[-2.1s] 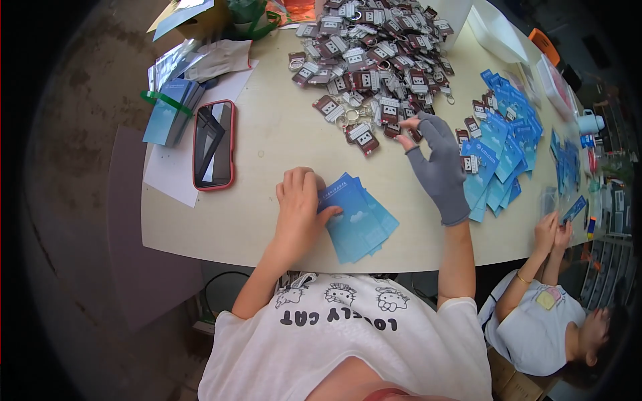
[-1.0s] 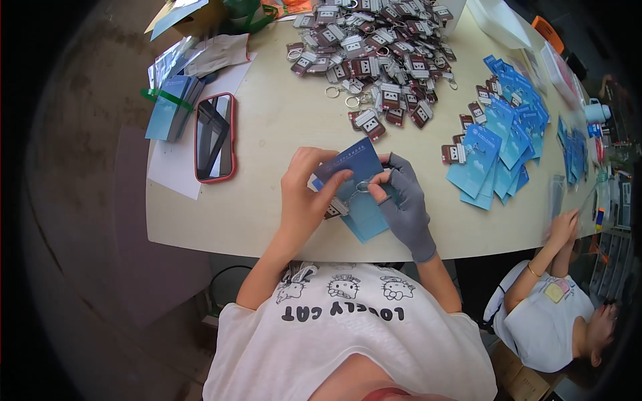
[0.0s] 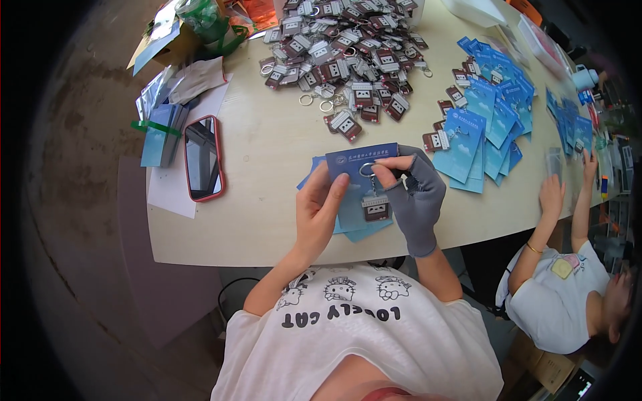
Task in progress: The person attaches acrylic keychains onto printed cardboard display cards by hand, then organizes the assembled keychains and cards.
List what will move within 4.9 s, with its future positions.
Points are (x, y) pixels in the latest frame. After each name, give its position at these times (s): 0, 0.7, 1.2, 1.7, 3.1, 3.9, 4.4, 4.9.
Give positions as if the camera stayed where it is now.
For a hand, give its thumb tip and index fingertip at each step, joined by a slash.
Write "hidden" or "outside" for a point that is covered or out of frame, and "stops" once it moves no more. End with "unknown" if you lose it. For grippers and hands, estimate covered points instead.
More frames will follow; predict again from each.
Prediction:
blue display card: (364, 186) (366, 186) (477, 146) (458, 157) (458, 157) (458, 157) hidden hidden
brown and white acrylic keychain: (376, 208) (363, 218) (459, 150) (440, 165) (440, 165) (440, 165) hidden hidden
blue display card: hidden hidden (349, 191) (348, 194) (364, 180) (361, 175) (458, 139) (472, 164)
brown and white acrylic keychain: hidden hidden hidden hidden (359, 210) (355, 206) (464, 154) (473, 167)
left hand: (346, 178)/(354, 165) (359, 178)/(353, 154) (333, 193)/(302, 160) (336, 182)/(314, 157) (359, 177)/(358, 164) (351, 170)/(352, 153) (352, 193)/(318, 152) (345, 192)/(321, 158)
right hand: (377, 169)/(383, 163) (380, 175)/(398, 129) (468, 125)/(486, 107) (352, 99)/(354, 92) (367, 171)/(369, 156) (371, 163)/(383, 116) (446, 138)/(461, 117) (342, 144)/(346, 138)

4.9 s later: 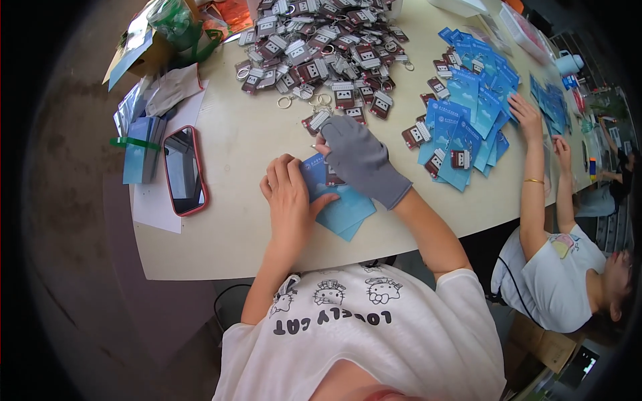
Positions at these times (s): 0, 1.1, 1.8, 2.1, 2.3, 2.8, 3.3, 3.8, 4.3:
blue display card: (339, 191) (339, 180) (337, 191) (447, 155) stops
brown and white acrylic keychain: (335, 174) (346, 204) (342, 215) (429, 163) hidden hidden hidden hidden hidden
blue display card: hidden (324, 176) (324, 176) (324, 176) (324, 176) (336, 167) (323, 165) (281, 166) (324, 179)
brown and white acrylic keychain: hidden hidden hidden hidden hidden (324, 119) (341, 107) (370, 145) (340, 194)
left hand: (329, 195)/(302, 162) (332, 178)/(334, 163) (334, 181)/(329, 160) (326, 193)/(293, 158) (332, 199)/(295, 160) (336, 168)/(308, 146) (309, 161)/(306, 156) (286, 172)/(282, 158) (324, 178)/(322, 164)
right hand: (322, 146)/(327, 140) (344, 170)/(357, 161) (355, 177)/(366, 135) (460, 138)/(474, 110) (401, 121)/(403, 97) (332, 103)/(334, 89) (349, 92)/(345, 87) (350, 156)/(355, 137) (335, 178)/(341, 158)

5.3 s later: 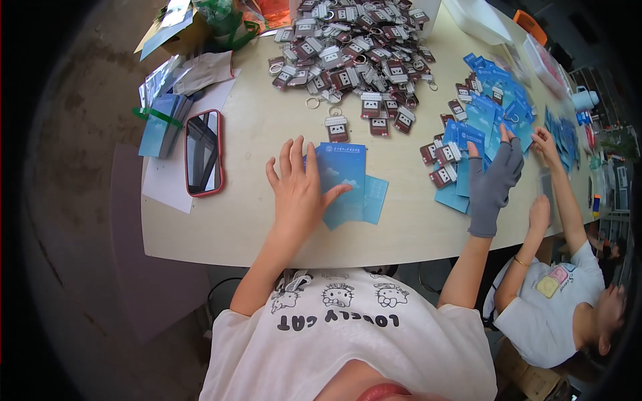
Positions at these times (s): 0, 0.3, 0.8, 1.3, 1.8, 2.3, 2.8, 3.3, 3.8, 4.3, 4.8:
blue display card: (342, 181) (344, 177) (336, 168) (343, 178) (349, 188) (448, 170) (477, 167) hidden hidden hidden hidden
brown and white acrylic keychain: (337, 128) (337, 128) (339, 126) (347, 207) (358, 207) (416, 188) (443, 183) hidden hidden hidden hidden
blue display card: hidden hidden (320, 196) (320, 196) (320, 196) (320, 196) (315, 197) (309, 202) (313, 238) (317, 206) (337, 163)
brown and white acrylic keychain: hidden hidden hidden hidden hidden hidden hidden hidden hidden (432, 61) (403, 214)
pile of blue cards with keychains: (488, 125) (488, 125) (488, 125) (488, 125) (488, 125) (488, 125) (499, 132) (501, 116) (496, 118) stops
left hand: (342, 186)/(307, 143) (343, 182)/(319, 142) (326, 170)/(316, 142) (339, 169)/(334, 156) (346, 179)/(351, 165) (329, 193)/(300, 150) (306, 187)/(291, 166) (291, 179)/(284, 160) (310, 214)/(311, 208) (310, 191)/(314, 178) (321, 161)/(324, 150)
right hand: (494, 140)/(512, 132) (346, 110)/(355, 105) (344, 107)/(352, 102) (373, 160)/(380, 153) (370, 172)/(398, 134) (450, 166)/(466, 137) (434, 180)/(446, 152) (470, 133)/(477, 113) (450, 83)/(455, 73) (434, 45)/(438, 50) (399, 158)/(403, 152)

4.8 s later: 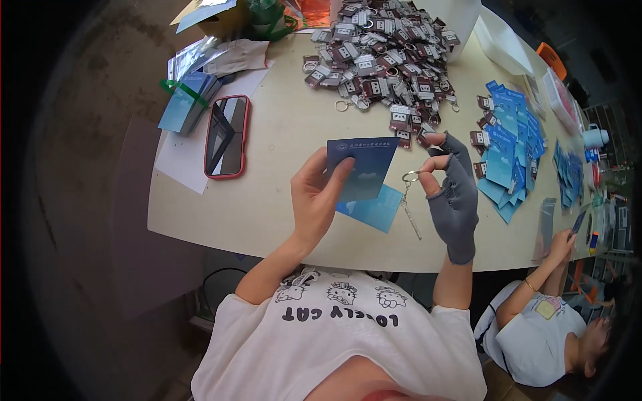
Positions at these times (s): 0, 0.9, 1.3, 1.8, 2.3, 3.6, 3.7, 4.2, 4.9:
blue display card: (359, 167) (379, 189) (395, 198) (482, 183) stops
brown and white acrylic keychain: (414, 225) (374, 215) (374, 222) (473, 181) stops
blue display card: (368, 204) (368, 204) (368, 204) (357, 204) (320, 225) (269, 239) (268, 238) (243, 265) (374, 138)
brown and white acrylic keychain: hidden hidden (396, 117) (396, 118) (372, 117) (310, 238) (309, 234) (308, 225) (370, 202)
left hand: (349, 163)/(352, 153) (370, 185)/(374, 170) (374, 193)/(364, 163) (346, 219)/(346, 169) (300, 239)/(335, 200) (274, 244)/(225, 234) (267, 242)/(217, 238) (245, 268)/(228, 252) (368, 138)/(373, 124)
right hand: (423, 170)/(427, 166) (396, 178)/(420, 145) (415, 187)/(434, 150) (399, 127)/(402, 112) (390, 114)/(395, 111) (313, 235)/(301, 238) (311, 234)/(301, 238) (315, 235)/(310, 239) (402, 156)/(407, 154)

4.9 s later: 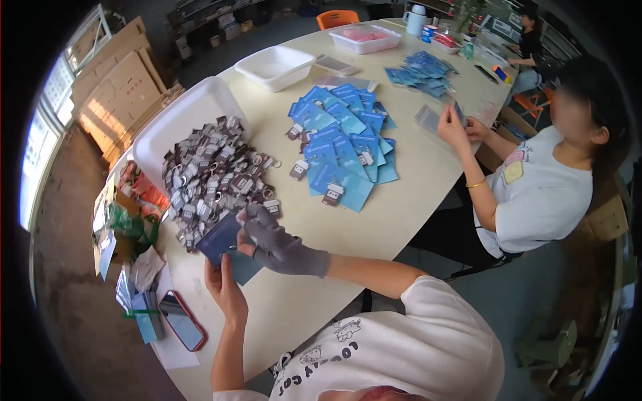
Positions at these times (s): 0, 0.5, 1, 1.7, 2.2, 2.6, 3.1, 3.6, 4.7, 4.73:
blue display card: (231, 251) (250, 249) (251, 257) (346, 129) (352, 130) stops
brown and white acrylic keychain: (298, 276) (308, 241) (305, 273) (365, 153) (345, 127) stops
stack of blue display cards: (146, 315) (146, 315) (146, 315) (146, 315) (146, 315) (146, 315) (146, 315) (143, 311) (180, 331) (188, 316)
left hand: (227, 255)/(225, 242) (243, 252)/(238, 238) (239, 256)/(241, 247) (279, 262)/(273, 248) (279, 262)/(278, 253) (283, 258)/(281, 251) (150, 326)/(131, 324) (150, 317)/(127, 308) (211, 342)/(168, 338) (221, 326)/(173, 322)
right hand: (246, 248)/(248, 242) (252, 240)/(256, 237) (248, 245)/(252, 229) (345, 115)/(348, 101) (291, 184)/(277, 166) (299, 190)/(285, 173) (304, 186)/(292, 167) (296, 193)/(288, 173) (246, 290)/(230, 259) (243, 315)/(223, 284)

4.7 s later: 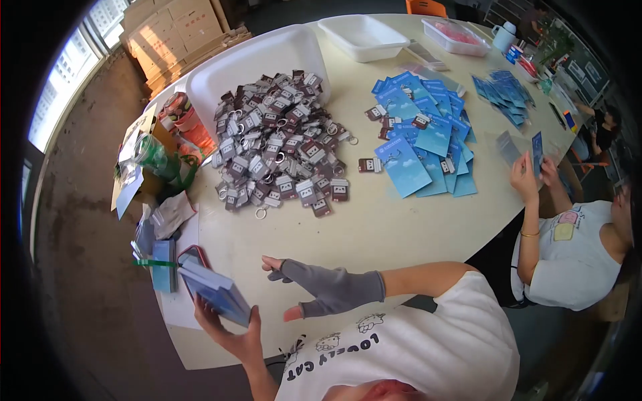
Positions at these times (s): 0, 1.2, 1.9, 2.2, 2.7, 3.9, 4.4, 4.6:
stack of blue display cards: (215, 292) (297, 280) (308, 283) stops
blue display card: hidden (301, 275) (304, 280) (289, 276) (303, 231) (403, 177) stops
brown and white acrylic keychain: hidden hidden (340, 137) (343, 138) (317, 254) (372, 160) stops
blue display card: hidden hidden hidden (307, 283) (307, 283) (305, 280) (308, 275) (285, 253)
brown and white acrylic keychain: hidden hidden hidden hidden hidden hidden (271, 203) (279, 226)
left hand: (250, 308)/(197, 296) (294, 280)/(284, 268) (297, 278)/(274, 258) (278, 269)/(259, 258) (299, 229)/(296, 216) (293, 269)/(280, 253) (285, 266)/(274, 260) (258, 255)/(259, 257)
right hand: (287, 308)/(271, 270) (359, 200)/(359, 181) (351, 149)/(355, 142) (356, 139)/(360, 135) (316, 219)/(319, 216) (294, 217)/(290, 206) (273, 206)/(275, 199) (297, 204)/(299, 198)

